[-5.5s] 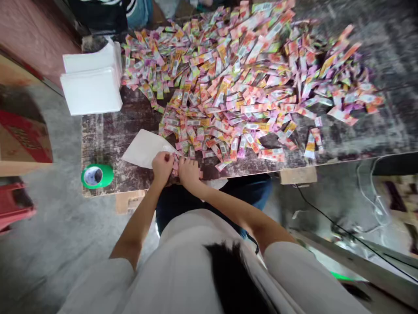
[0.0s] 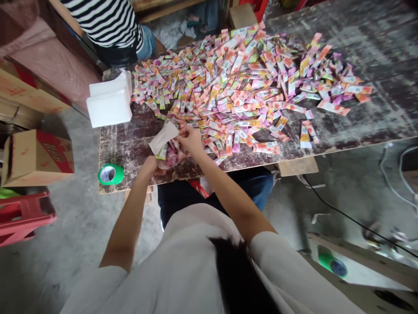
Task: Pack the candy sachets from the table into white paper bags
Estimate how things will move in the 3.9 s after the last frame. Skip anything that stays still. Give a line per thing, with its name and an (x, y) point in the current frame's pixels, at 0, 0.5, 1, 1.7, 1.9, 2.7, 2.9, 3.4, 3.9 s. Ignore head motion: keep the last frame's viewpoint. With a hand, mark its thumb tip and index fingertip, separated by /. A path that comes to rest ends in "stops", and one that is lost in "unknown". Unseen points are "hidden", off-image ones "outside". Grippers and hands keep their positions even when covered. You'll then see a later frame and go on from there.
white paper bag: (164, 140) (160, 147) (164, 148) (177, 152) (190, 141) (187, 147) (188, 149) (188, 151) (193, 146)
bunch of colorful candy sachets: (170, 156) (154, 127) (159, 149) (189, 138) (196, 136) hidden hidden hidden (198, 142)
left hand: (164, 155)/(165, 155) (143, 143)/(136, 142) (149, 153)/(142, 157) (179, 130)/(175, 126) (177, 129)/(174, 133) (173, 141)/(172, 135) (174, 143)/(174, 135) (177, 143)/(177, 135) (182, 145)/(182, 133)
right hand: (174, 137)/(179, 136) (164, 122)/(167, 119) (174, 130)/(171, 130) (166, 114)/(155, 113) (208, 116)/(201, 94) (172, 141)/(171, 137) (170, 138)/(170, 135) (176, 141)/(172, 136) unknown

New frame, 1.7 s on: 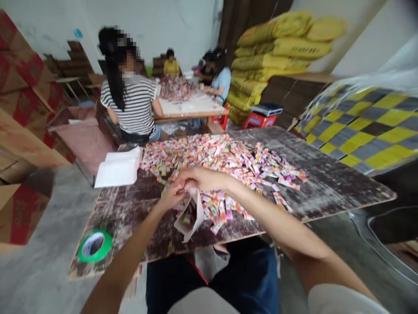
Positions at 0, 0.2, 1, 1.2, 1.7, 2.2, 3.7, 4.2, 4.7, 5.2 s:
white paper bag: (190, 215) (195, 205) (195, 211) (195, 213) (194, 215) (198, 210) (178, 256) (178, 261) (186, 216) (177, 134)
left hand: (189, 196)/(186, 192) (185, 195)/(182, 197) (183, 204)/(180, 199) (183, 207)/(182, 199) (185, 206)/(184, 200) (189, 209)/(188, 197) (166, 231)/(164, 233) (167, 236)/(166, 233) (152, 221)/(151, 219) (156, 223)/(156, 226)
right hand: (188, 187)/(181, 185) (212, 189)/(207, 174) (183, 204)/(182, 201) (181, 202)/(180, 199) (185, 205)/(181, 200) unknown

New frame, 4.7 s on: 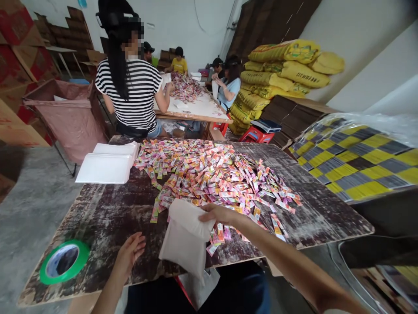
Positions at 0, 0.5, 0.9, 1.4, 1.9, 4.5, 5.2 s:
white paper bag: (186, 238) (186, 138) (200, 120) hidden hidden hidden hidden
small bunch of colorful candy sachets: hidden hidden hidden hidden hidden (151, 189) (165, 206)
bunch of colorful candy sachets: hidden hidden hidden hidden hidden (202, 172) (210, 176)
left hand: (141, 236)/(140, 233) (145, 239)/(145, 240) (145, 233)/(145, 237) (159, 210)/(156, 209) (166, 201)/(160, 202) (155, 193)/(152, 194) (159, 210)/(162, 208)
right hand: (199, 219)/(198, 218) (199, 135)/(200, 134) (209, 126)/(207, 124) (181, 176)/(179, 175) (177, 182)/(172, 181) (198, 168)/(196, 169) (201, 176)/(201, 174)

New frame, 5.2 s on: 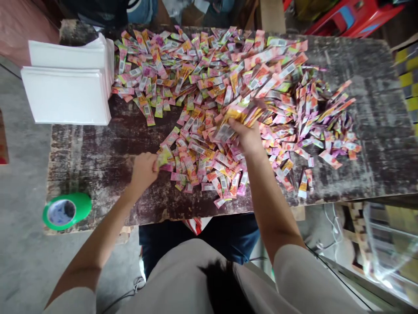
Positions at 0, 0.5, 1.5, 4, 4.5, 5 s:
small bunch of colorful candy sachets: (163, 159) (136, 161) (150, 169) (234, 147) (227, 170) (230, 176)
bunch of colorful candy sachets: (240, 119) (218, 142) (208, 171) (262, 160) (261, 186) (255, 198)
left hand: (156, 165)/(159, 161) (150, 165)/(147, 162) (168, 175)/(161, 167) (238, 147)/(235, 139) (237, 159)/(230, 157) unknown
right hand: (224, 119)/(222, 113) (207, 151)/(212, 147) (195, 175)/(201, 171) (245, 159)/(253, 161) (262, 181)/(258, 176) (252, 204)/(245, 189)

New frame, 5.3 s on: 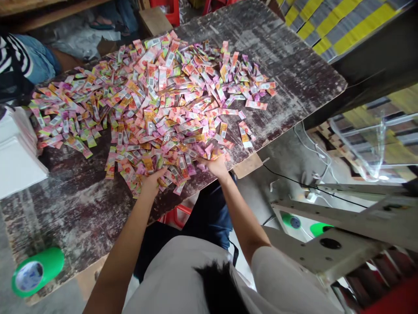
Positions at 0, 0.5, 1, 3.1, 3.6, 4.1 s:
white paper bag: (17, 165) (17, 165) (17, 165) (17, 165) (8, 175) (112, 200)
small bunch of colorful candy sachets: (160, 173) (151, 121) (151, 120) hidden hidden hidden
bunch of colorful candy sachets: (208, 155) (195, 135) (197, 138) (165, 200) (173, 193) (137, 225)
left hand: (167, 168)/(160, 164) (161, 130)/(151, 123) (161, 136)/(150, 123) (112, 203)/(114, 198) (41, 177)/(33, 179) (125, 223)/(125, 218)
right hand: (197, 160)/(201, 153) (194, 144)/(193, 138) (197, 143)/(196, 135) (157, 211)/(157, 207) (169, 206)/(173, 203) (141, 229)/(138, 215)

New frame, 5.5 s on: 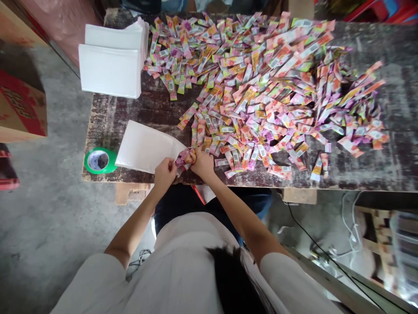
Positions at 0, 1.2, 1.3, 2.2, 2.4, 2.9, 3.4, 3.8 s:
white paper bag: (149, 150) (156, 160) (157, 152) (151, 157) (155, 146) (173, 133) (171, 133) (172, 130)
bunch of colorful candy sachets: (185, 160) (186, 155) (185, 154) (185, 160) (181, 169) (181, 159) (178, 158) (177, 157)
left hand: (174, 164)/(175, 163) (181, 161)/(182, 161) (181, 156)/(182, 157) (184, 145)/(184, 148) (189, 150)/(189, 152) (172, 164)/(174, 155) (173, 160)/(175, 155) (171, 160)/(174, 156)
right hand: (195, 163)/(195, 151) (191, 153)/(190, 153) (190, 153)/(190, 152) (187, 159)/(187, 156) (183, 165)/(179, 162) (184, 164)/(191, 148) (187, 155)/(191, 148) (190, 153)/(192, 148)

